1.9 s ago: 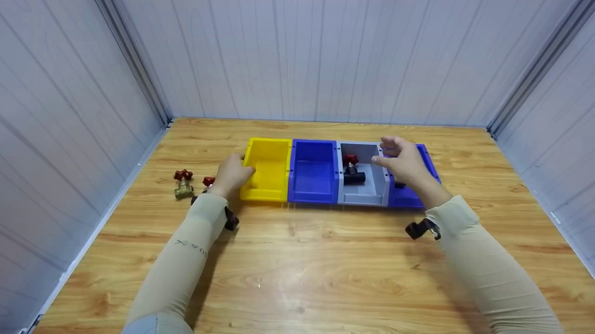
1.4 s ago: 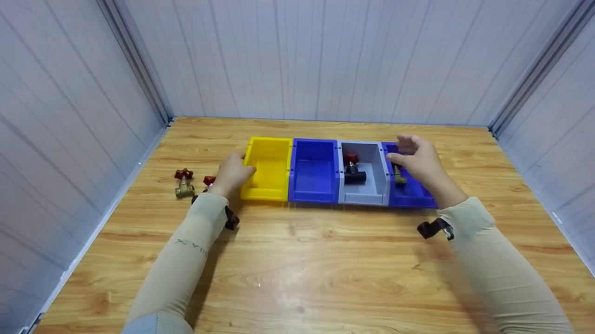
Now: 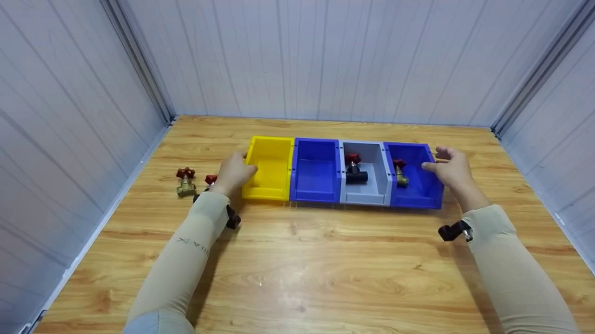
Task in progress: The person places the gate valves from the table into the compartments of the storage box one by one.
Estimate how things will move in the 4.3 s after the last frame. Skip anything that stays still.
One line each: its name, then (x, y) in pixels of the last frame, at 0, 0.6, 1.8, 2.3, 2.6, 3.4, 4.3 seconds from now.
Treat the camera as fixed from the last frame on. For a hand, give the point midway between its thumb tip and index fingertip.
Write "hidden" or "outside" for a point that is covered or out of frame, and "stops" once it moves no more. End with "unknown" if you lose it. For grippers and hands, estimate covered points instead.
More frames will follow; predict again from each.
left hand: (249, 158) (250, 159) (250, 159) (251, 160) (248, 157) (232, 152) (213, 163)
right hand: (427, 154) (423, 162) (422, 170) stops

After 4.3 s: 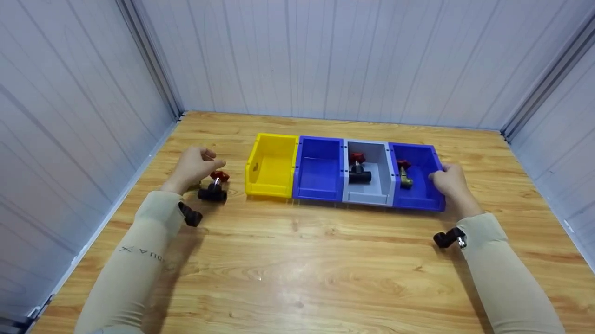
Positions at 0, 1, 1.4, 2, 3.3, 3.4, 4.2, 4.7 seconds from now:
black gate valve with red handwheel: (215, 188) (216, 189) (218, 188) (221, 189) (221, 186) (220, 184) (217, 166) (221, 158)
left hand: (218, 158) (213, 188) (220, 191) (226, 192) (223, 184) (222, 183) (220, 162) (223, 154)

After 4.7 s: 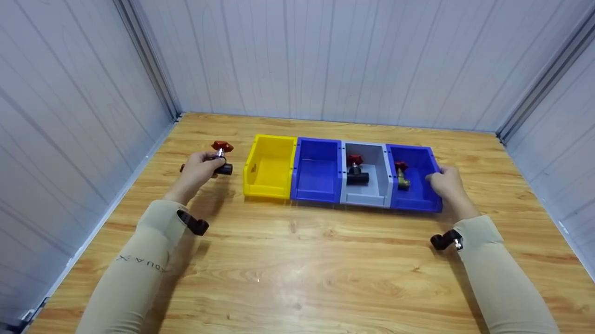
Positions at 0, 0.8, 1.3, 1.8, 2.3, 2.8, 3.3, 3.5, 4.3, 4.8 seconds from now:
black gate valve with red handwheel: (219, 160) (228, 154) (235, 151) (245, 150) (258, 149) (267, 149) (277, 150) (281, 149) (301, 147) (310, 146)
left hand: (221, 156) (231, 150) (237, 147) (247, 146) (257, 145) (267, 146) (276, 146) (281, 146) (300, 142) (309, 142)

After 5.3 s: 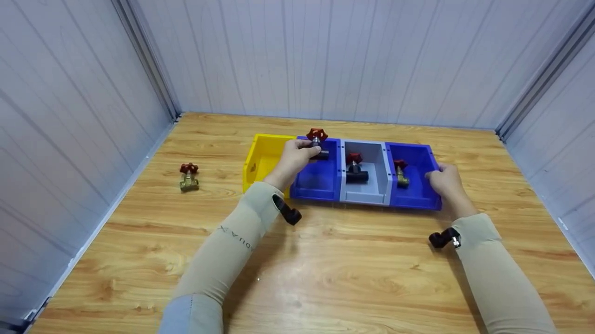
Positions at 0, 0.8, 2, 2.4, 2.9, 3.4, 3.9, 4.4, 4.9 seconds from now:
black gate valve with red handwheel: (315, 146) (321, 151) (322, 162) (321, 166) stops
left hand: (315, 143) (320, 148) (320, 157) (319, 166) (316, 167) (318, 166) (318, 160) (321, 152) (320, 149)

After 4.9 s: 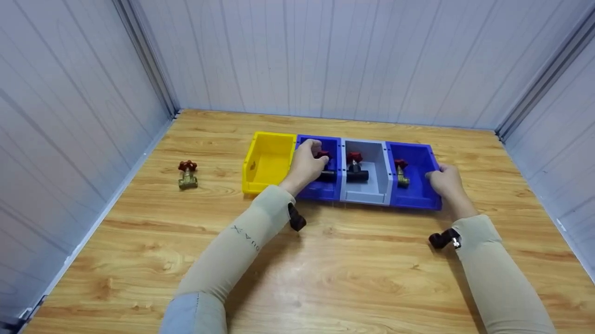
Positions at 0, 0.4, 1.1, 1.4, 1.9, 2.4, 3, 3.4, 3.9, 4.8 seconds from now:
left hand: (321, 148) (317, 146) (302, 143) (298, 143) (287, 141) (273, 139) (254, 139) (244, 140) (230, 144) (202, 150)

